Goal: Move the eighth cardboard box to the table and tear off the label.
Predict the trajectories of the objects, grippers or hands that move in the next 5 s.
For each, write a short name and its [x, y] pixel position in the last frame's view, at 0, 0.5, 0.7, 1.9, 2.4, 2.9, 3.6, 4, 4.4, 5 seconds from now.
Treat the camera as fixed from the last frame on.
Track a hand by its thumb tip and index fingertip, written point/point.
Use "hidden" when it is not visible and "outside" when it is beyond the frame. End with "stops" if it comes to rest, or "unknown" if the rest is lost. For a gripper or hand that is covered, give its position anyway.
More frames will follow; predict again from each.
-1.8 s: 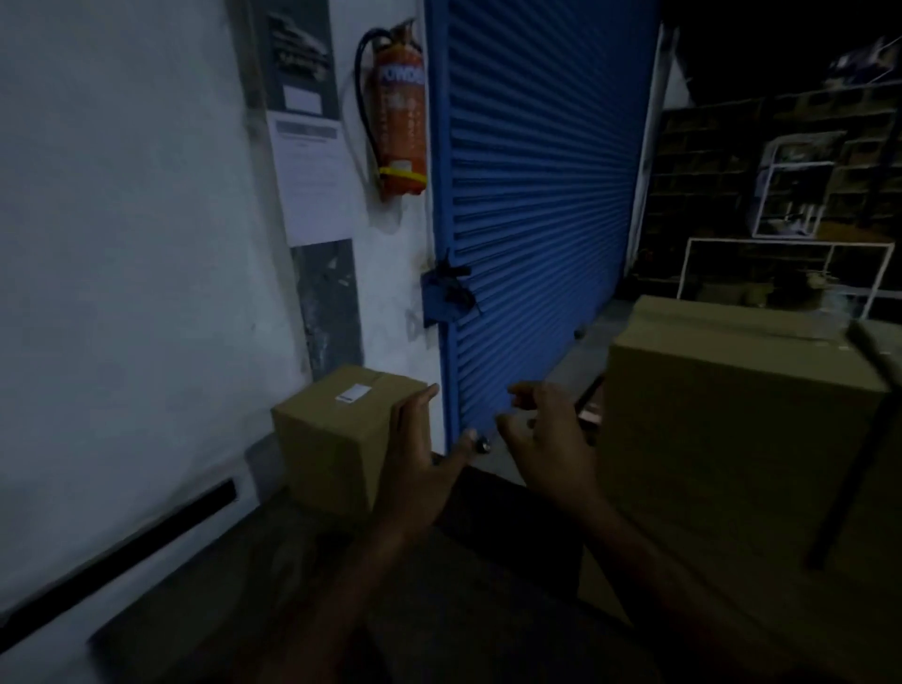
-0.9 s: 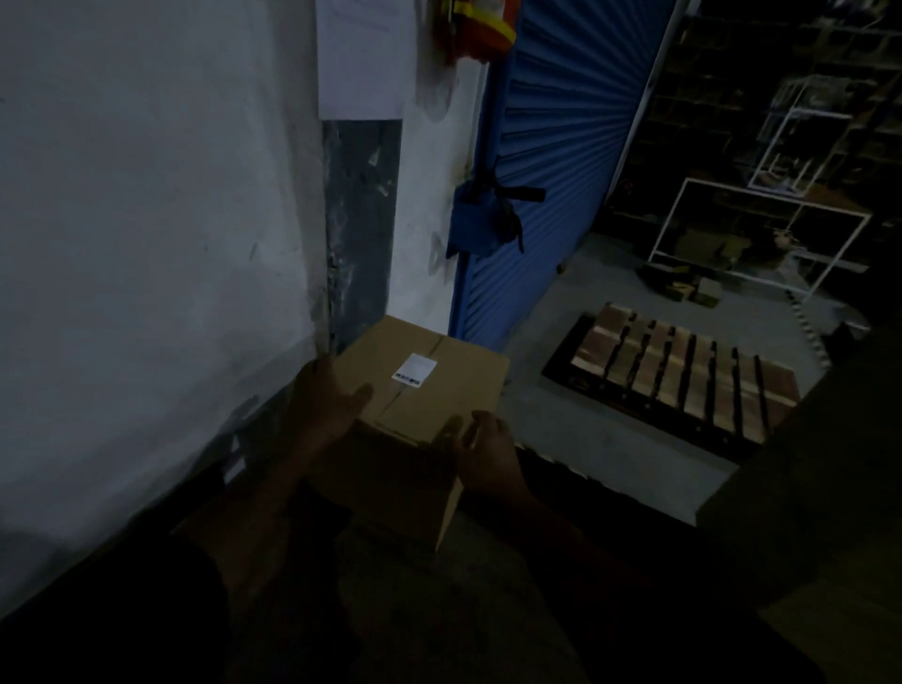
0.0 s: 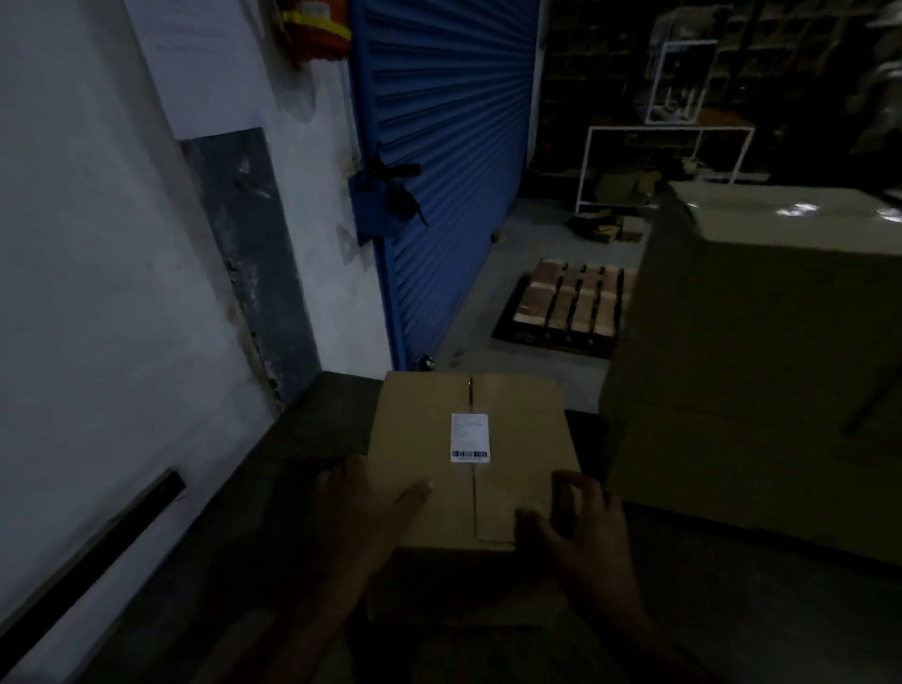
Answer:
small cardboard box: [469, 487] outside outside outside outside outside outside outside outside outside
left hand: [436, 471]/[364, 450] [794, 659]/[682, 584] outside/[805, 586] outside outside outside outside outside outside outside
right hand: [520, 504]/[561, 462] outside outside outside outside outside outside outside outside outside

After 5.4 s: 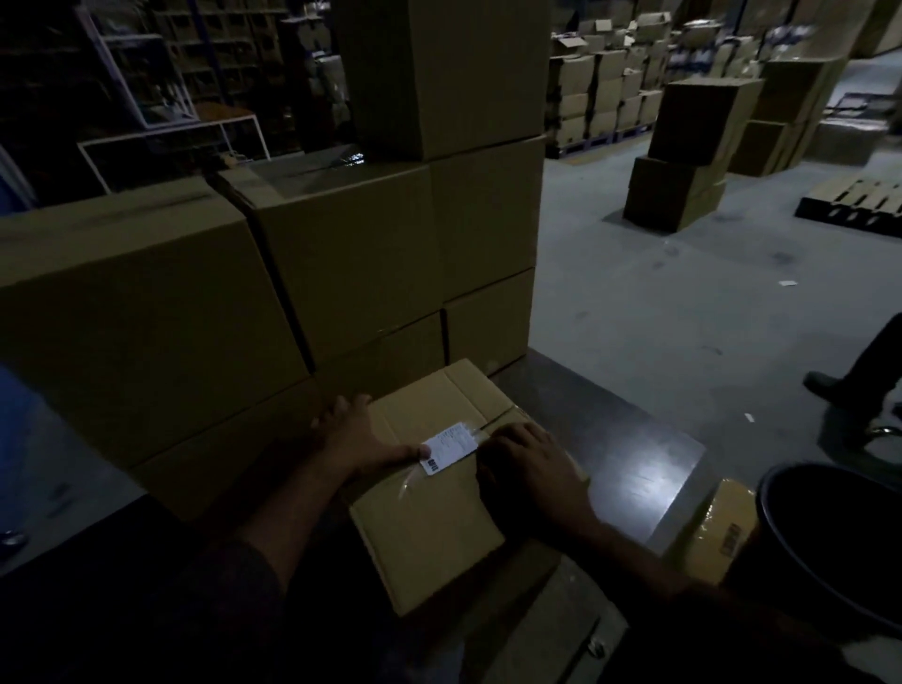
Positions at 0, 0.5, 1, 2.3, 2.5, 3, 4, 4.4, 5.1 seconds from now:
small cardboard box: [458, 494] [467, 512] [467, 513] [465, 514] [466, 514] [462, 512] [474, 525] [474, 507] [477, 506]
left hand: [432, 442]/[367, 390] [443, 466]/[363, 426] [441, 464]/[373, 430] [442, 466]/[373, 429] [442, 466]/[373, 428] [411, 454]/[361, 433] [442, 475]/[388, 412] [442, 471]/[374, 440] [445, 472]/[372, 441]
right hand: [483, 461]/[482, 449] [461, 454]/[465, 438] [465, 452]/[464, 434] [474, 454]/[476, 447] [476, 453]/[479, 450] [509, 491]/[515, 467] [464, 502]/[473, 476] [458, 478]/[454, 449] [465, 472]/[469, 458]

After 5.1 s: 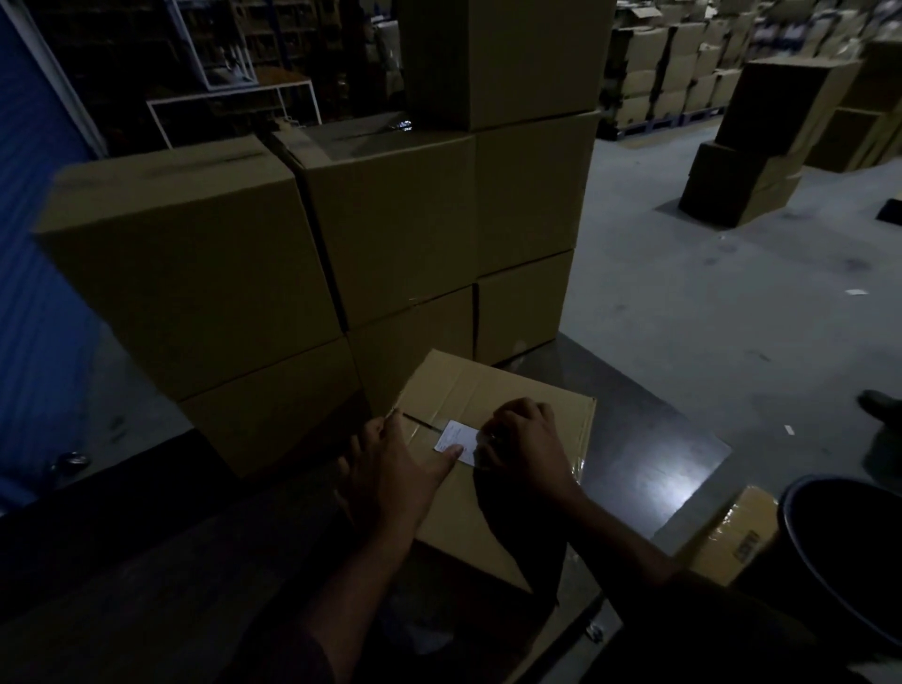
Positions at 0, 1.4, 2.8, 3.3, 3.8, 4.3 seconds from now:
small cardboard box: [489, 474] [486, 475] [478, 478] [476, 474] [461, 474] [538, 470]
white barcode label: [459, 441] [466, 443] [445, 438] [437, 421] [620, 440] outside
left hand: [462, 437]/[396, 402] [442, 430]/[395, 407] [439, 428]/[396, 407] [413, 439]/[402, 409] [516, 450]/[504, 422] [866, 564]/[842, 533]
right hand: [481, 441]/[486, 429] [507, 431]/[506, 437] [488, 422]/[502, 436] [490, 418]/[486, 423] [618, 455]/[612, 452] outside/[896, 570]

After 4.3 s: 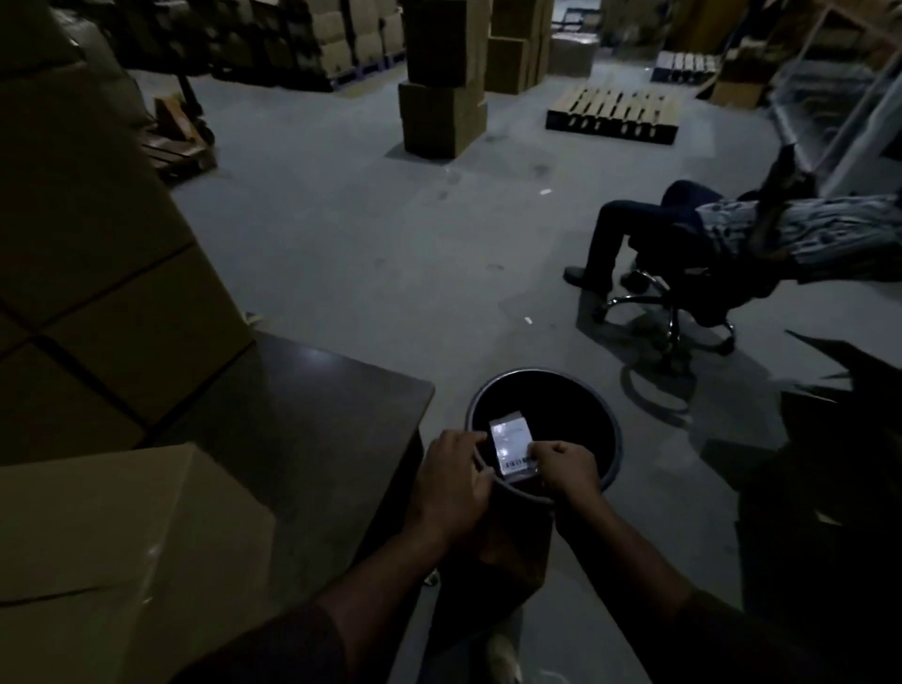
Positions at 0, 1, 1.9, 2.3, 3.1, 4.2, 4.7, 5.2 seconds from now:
small cardboard box: [127, 571] [29, 652] [51, 643] outside hidden hidden outside outside
left hand: [490, 466]/[481, 441] [177, 487]/[138, 465] outside outside unknown
right hand: [528, 446]/[522, 450] [192, 474]/[188, 482] [60, 537]/[120, 457] [56, 613]/[67, 609] unknown

